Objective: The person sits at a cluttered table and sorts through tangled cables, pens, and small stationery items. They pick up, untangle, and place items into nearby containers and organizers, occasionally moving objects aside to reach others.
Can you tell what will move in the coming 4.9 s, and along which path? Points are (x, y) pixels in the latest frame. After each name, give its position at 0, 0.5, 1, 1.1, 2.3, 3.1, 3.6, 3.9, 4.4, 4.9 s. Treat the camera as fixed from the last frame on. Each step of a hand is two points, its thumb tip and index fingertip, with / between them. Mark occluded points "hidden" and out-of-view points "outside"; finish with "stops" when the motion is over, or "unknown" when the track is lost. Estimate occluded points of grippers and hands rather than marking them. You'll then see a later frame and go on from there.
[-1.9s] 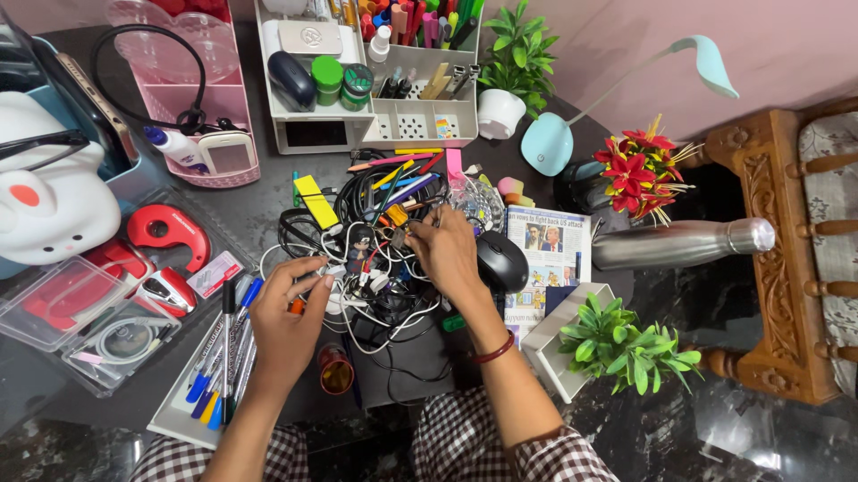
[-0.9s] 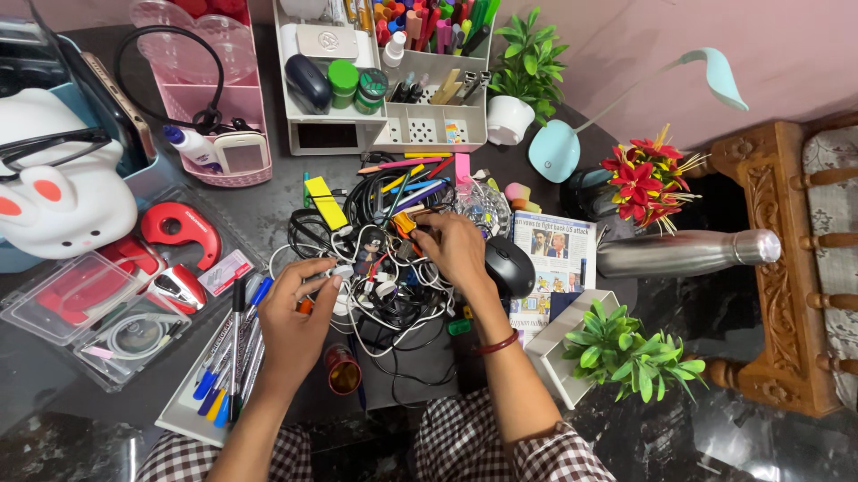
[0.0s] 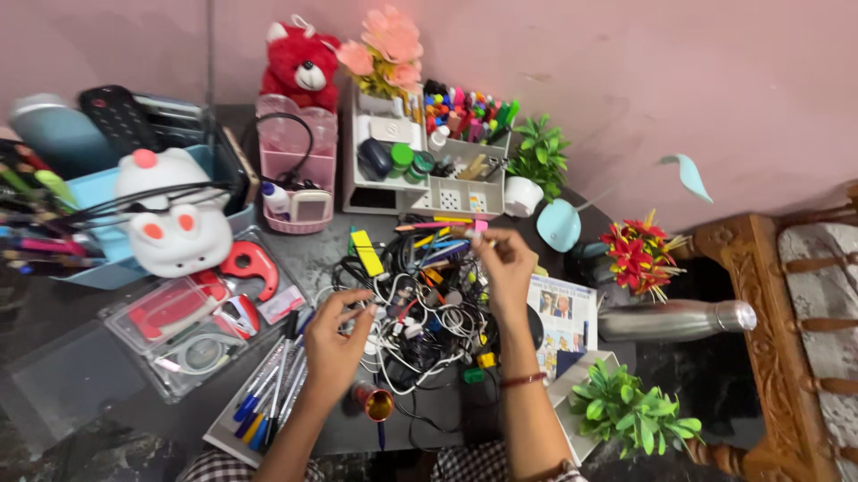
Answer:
small amber tube with silver cap: (466, 234) (432, 103) (436, 88) (432, 81) hidden hidden hidden hidden hidden hidden
small silver USB drives: (363, 305) (361, 303) (360, 302) (360, 301) (368, 319) stops
left hand: (372, 308)/(364, 293) (367, 306)/(362, 294) (366, 306)/(360, 292) (366, 307)/(360, 292) (377, 319)/(372, 307) stops
right hand: (477, 242)/(481, 237) (429, 107)/(435, 101) (428, 88)/(444, 78) (429, 86)/(438, 79) (522, 318)/(519, 308) (524, 300)/(526, 289) (499, 302)/(498, 284) (491, 307)/(485, 295) (433, 305)/(418, 270) (422, 317)/(395, 285)

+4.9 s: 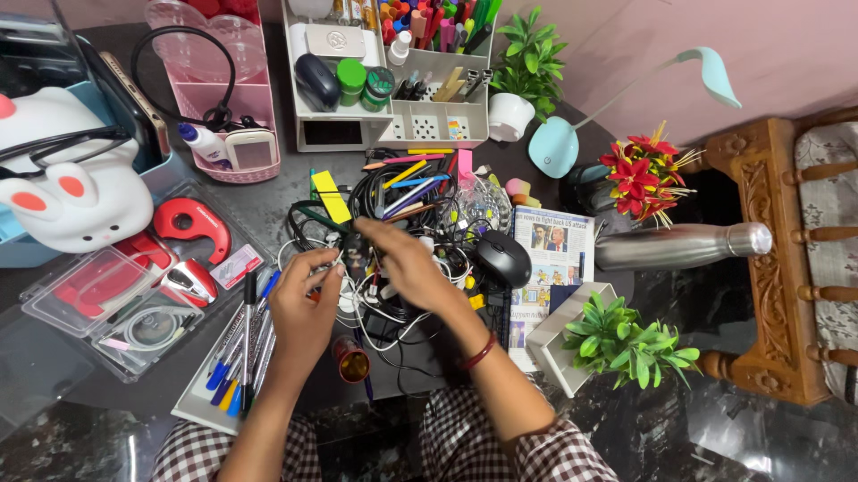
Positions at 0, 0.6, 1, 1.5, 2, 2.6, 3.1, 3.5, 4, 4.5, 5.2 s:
yellow sticky note pad: (331, 197) (331, 197) (331, 197) (331, 197) (331, 197) (331, 197) (332, 196) (323, 186) (340, 261) (349, 267) (346, 257)
pink sticky note pad: (465, 165) (465, 165) (465, 165) (465, 165) (465, 165) (465, 165) (465, 165) (465, 165) (465, 165) (470, 166) (357, 251)
small silver USB drives: (328, 265) (328, 267) (326, 266) (326, 266) (325, 267) (317, 266) (297, 270) (293, 266) hidden hidden hidden
purple and white pen: (413, 195) (403, 213) (404, 220) (449, 243) (476, 248) stops
left hand: (339, 267)/(335, 255) (338, 267)/(335, 254) (338, 266)/(332, 254) (336, 268)/(332, 255) (335, 268)/(330, 256) (326, 263)/(323, 252) (314, 259)/(310, 250) (307, 257)/(298, 241) (341, 264)/(348, 253) (351, 278)/(350, 247) (347, 264)/(348, 241)
right hand: (394, 258)/(360, 225) (426, 222)/(401, 179) (430, 225)/(418, 209) (477, 246)/(456, 235) (408, 236)/(391, 219) (403, 225)/(395, 221) (327, 192)/(339, 169) (326, 196)/(332, 185) (480, 162)/(478, 154) (463, 164)/(480, 163) (367, 282)/(375, 280)

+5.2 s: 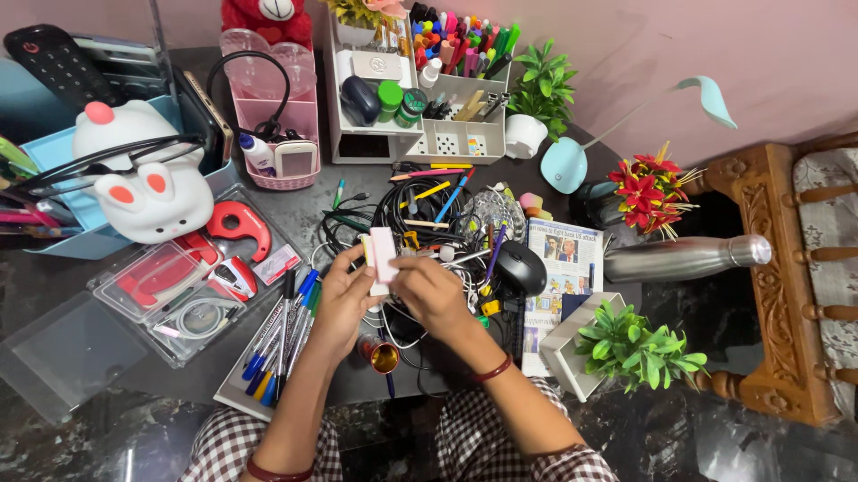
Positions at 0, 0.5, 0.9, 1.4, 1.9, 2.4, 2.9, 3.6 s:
yellow sticky note pad: (370, 261) (389, 274) (411, 263) (496, 139) stops
pink sticky note pad: (383, 254) (391, 274) (411, 262) (495, 138) stops
left hand: (371, 268)/(372, 246) (384, 276)/(392, 258) (391, 277)/(396, 255) (382, 275)/(382, 254) stops
right hand: (393, 283)/(401, 280) (413, 262)/(416, 250) (438, 248)/(436, 235) (511, 128)/(517, 117) (505, 128)/(513, 117) (501, 132)/(515, 122) (507, 133)/(517, 129) (511, 136)/(529, 131)

